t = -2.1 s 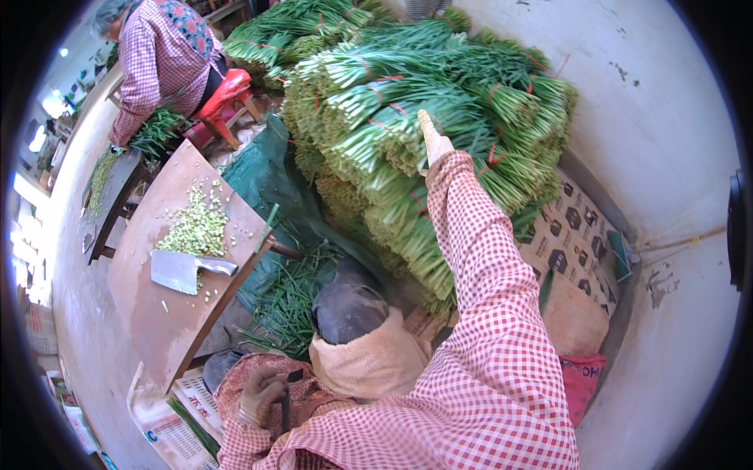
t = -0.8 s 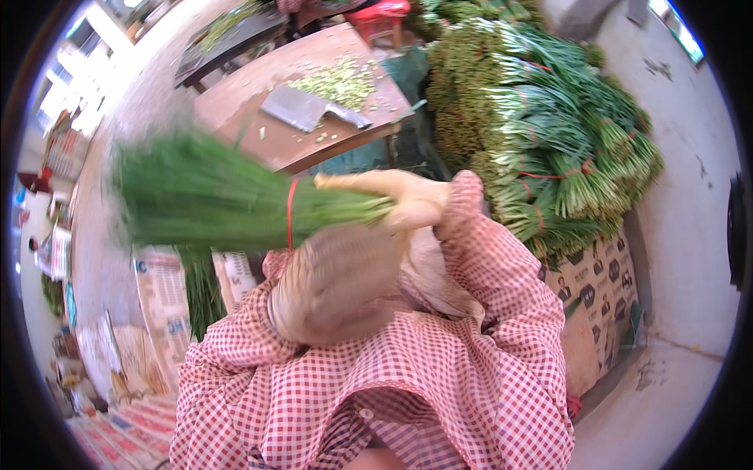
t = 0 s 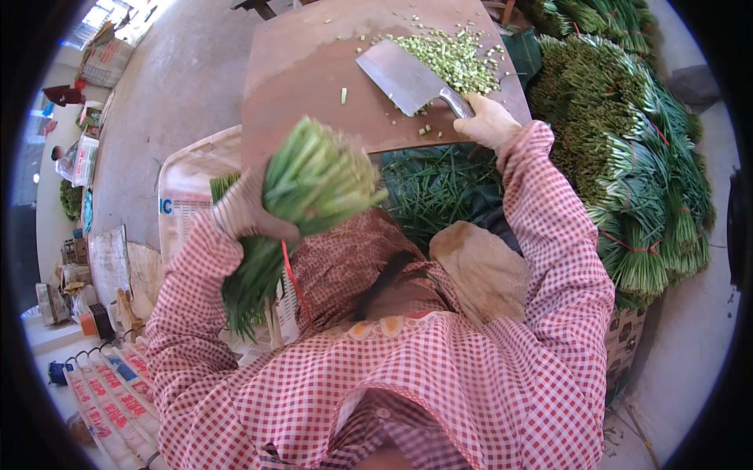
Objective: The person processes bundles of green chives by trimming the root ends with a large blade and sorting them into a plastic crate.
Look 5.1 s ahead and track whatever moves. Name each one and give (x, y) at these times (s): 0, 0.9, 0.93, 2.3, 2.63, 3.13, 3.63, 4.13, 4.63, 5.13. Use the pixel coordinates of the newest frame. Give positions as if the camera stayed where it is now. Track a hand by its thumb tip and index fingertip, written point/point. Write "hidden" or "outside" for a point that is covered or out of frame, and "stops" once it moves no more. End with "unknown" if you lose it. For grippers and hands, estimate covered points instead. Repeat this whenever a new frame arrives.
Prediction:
bundle of green chives with red tie: (286, 217) (285, 139) (284, 140) (267, 139) (269, 139) (270, 138) (273, 136) (283, 134) (266, 149) (315, 171)
steel cleaver: (412, 82) (472, 80) (468, 80) (382, 99) (378, 93) (377, 104) (369, 99) (375, 83) (344, 79) (373, 231)
left hand: (296, 239)/(297, 146) (348, 157)/(326, 79) (348, 158)/(326, 80) (353, 137)/(338, 93) (356, 137)/(340, 96) (359, 133)/(344, 96) (357, 134)/(346, 94) (350, 139)/(329, 83) (303, 186)/(322, 140) (331, 197)/(368, 181)
right hand: (458, 121)/(459, 103) (445, 144)/(450, 115) (442, 146)/(446, 117) (419, 154)/(428, 155) (430, 145)/(435, 137) (429, 167)/(436, 165) (411, 143)/(418, 152) (407, 117)/(418, 104) (398, 97)/(397, 93) (388, 248)/(357, 189)

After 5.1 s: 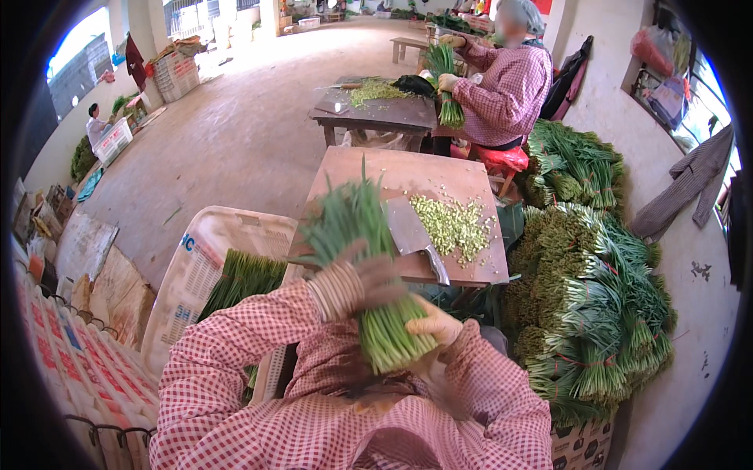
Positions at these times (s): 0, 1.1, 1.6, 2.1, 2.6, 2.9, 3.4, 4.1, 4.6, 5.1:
bundle of green chives with red tie: (367, 268) (404, 232) (382, 263) (385, 268) (373, 278) (391, 267) (426, 293) (407, 291) (399, 295) (414, 295)
left hand: (367, 291)/(400, 285) (388, 353)/(389, 287) (385, 303)/(402, 272) (374, 268)/(397, 261) (339, 283)/(372, 270) (381, 279)/(401, 267) (401, 316)/(390, 285) (393, 300)/(407, 282) (384, 292)/(398, 282) (402, 295)/(417, 286)
right hand: (410, 325)/(387, 291) (406, 315)/(399, 282) (392, 348)/(430, 300) (405, 359)/(417, 307) (436, 326)/(431, 323) (436, 303)/(448, 277) (425, 333)/(411, 311) (426, 310)/(426, 285) (447, 306)/(444, 293) (455, 287)/(452, 274)

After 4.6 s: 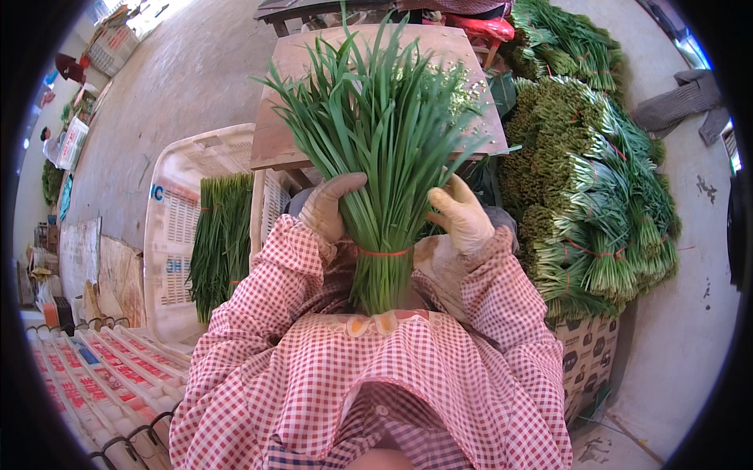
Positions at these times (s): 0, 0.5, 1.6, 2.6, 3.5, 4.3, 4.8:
bundle of green chives with red tie: (379, 179) (396, 176) (388, 165) (442, 175) (436, 137) (258, 150) (220, 229)
left hand: (360, 179)/(376, 164) (381, 179)/(400, 165) (373, 157)/(389, 148) (446, 201)/(445, 171) (385, 114)/(400, 113) (227, 186)/(250, 170) (228, 269)/(206, 252)
right hand: (439, 185)/(434, 170) (446, 161)/(439, 144) (514, 111)/(513, 111) (445, 40)/(430, 9) (473, 212)/(431, 194) (477, 158)/(477, 139) (587, 253)/(588, 247)

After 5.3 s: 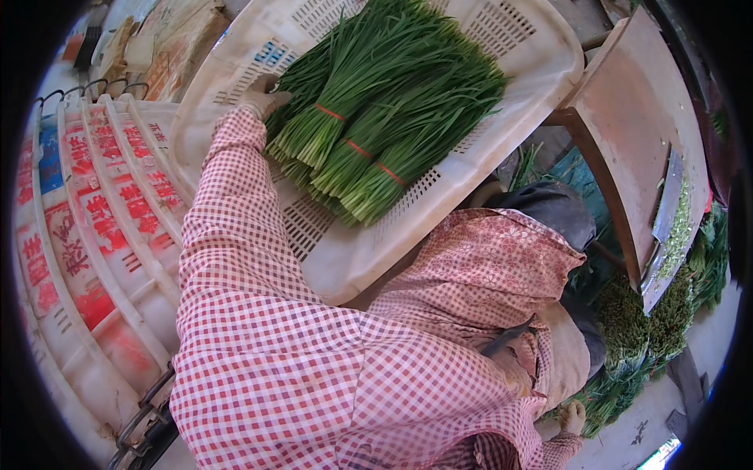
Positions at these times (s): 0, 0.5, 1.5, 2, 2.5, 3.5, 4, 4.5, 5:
bundle of green chives with red tie: (344, 85) (338, 90) (365, 56) hidden hidden hidden hidden hidden hidden
bundle of green chives with red tie: hidden hidden hidden hidden hidden hidden (696, 323) (563, 255) (567, 275)
left hand: (293, 103)/(277, 81) (323, 150)/(304, 105) (389, 113)/(363, 74) (351, 109)/(335, 78) (384, 138)/(367, 105) (669, 336)/(703, 338) unknown
right hand: (574, 395)/(573, 392) (569, 385)/(571, 380) (524, 395)/(525, 388) (532, 381)/(531, 377) (660, 342)/(682, 339) unknown

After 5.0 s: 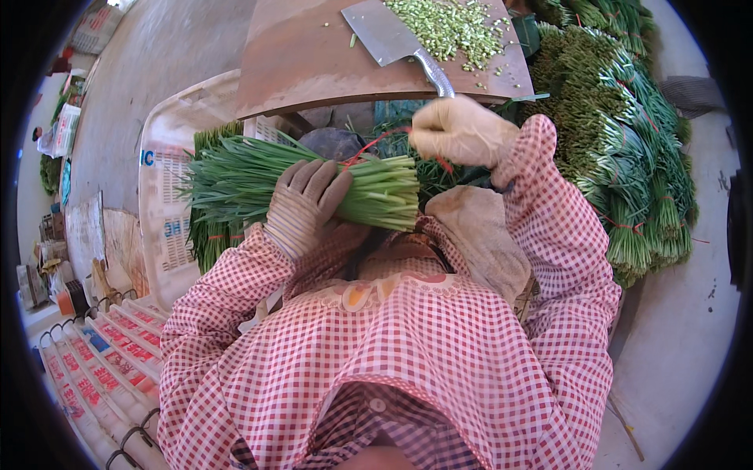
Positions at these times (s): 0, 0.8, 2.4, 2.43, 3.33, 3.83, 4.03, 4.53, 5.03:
bundle of green chives with red tie: (304, 186) (297, 200) (309, 178) (301, 175) (335, 206) (347, 209) (327, 207) (315, 226) (268, 74)
left hand: (335, 212)/(348, 173) (329, 223)/(330, 170) (317, 210)/(312, 139) (315, 212)/(309, 137) (350, 236)/(335, 151) (372, 233)/(368, 169) (357, 224)/(361, 171) (304, 251)/(341, 189) (299, 87)/(301, 32)
right hand: (410, 145)/(425, 152) (357, 174)/(357, 163) (442, 163)/(447, 156) (450, 167)/(457, 157) (406, 140)/(377, 135) (370, 172)/(373, 158) (367, 137)/(375, 129) (365, 158)/(334, 119) (450, 92)/(451, 79)

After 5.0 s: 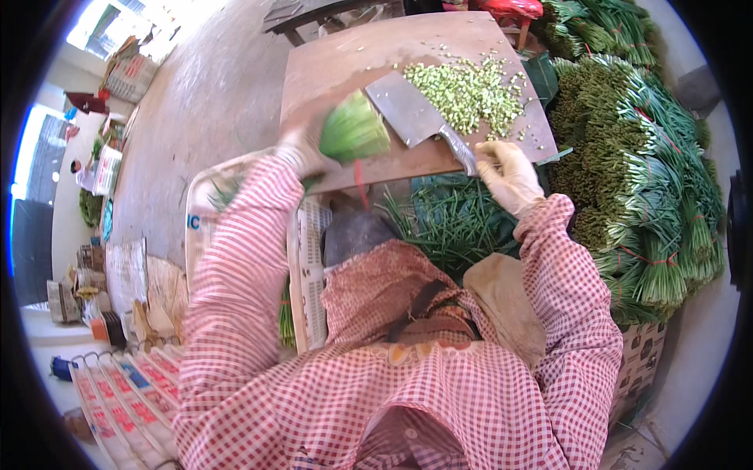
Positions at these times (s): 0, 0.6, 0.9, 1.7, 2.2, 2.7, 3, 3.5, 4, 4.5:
steel cleaver: (414, 115) (421, 109) (412, 135) (424, 120) (422, 136) (412, 129) (409, 125) (404, 95) (415, 104) (415, 104)
bundle of green chives with red tie: (308, 153) (314, 152) (317, 148) (304, 157) (303, 160) (304, 156) (307, 155) (306, 156) (340, 214) (340, 218)
left hand: (339, 166)/(336, 109) (370, 161)/(350, 99) (374, 156)/(348, 94) (372, 156)/(359, 117) (376, 150)/(367, 123) (377, 150)/(370, 116) (378, 150)/(374, 115) (385, 149)/(374, 117) (404, 269)/(423, 236) (349, 290)/(335, 241)
right hand: (481, 165)/(481, 150) (452, 155)/(451, 143) (431, 188)/(433, 164) (441, 159)/(438, 169) (447, 155)/(447, 188) (444, 165)/(447, 156) (440, 163)/(444, 154) (412, 125)/(422, 117) (413, 209)/(394, 230) (428, 296)/(377, 240)

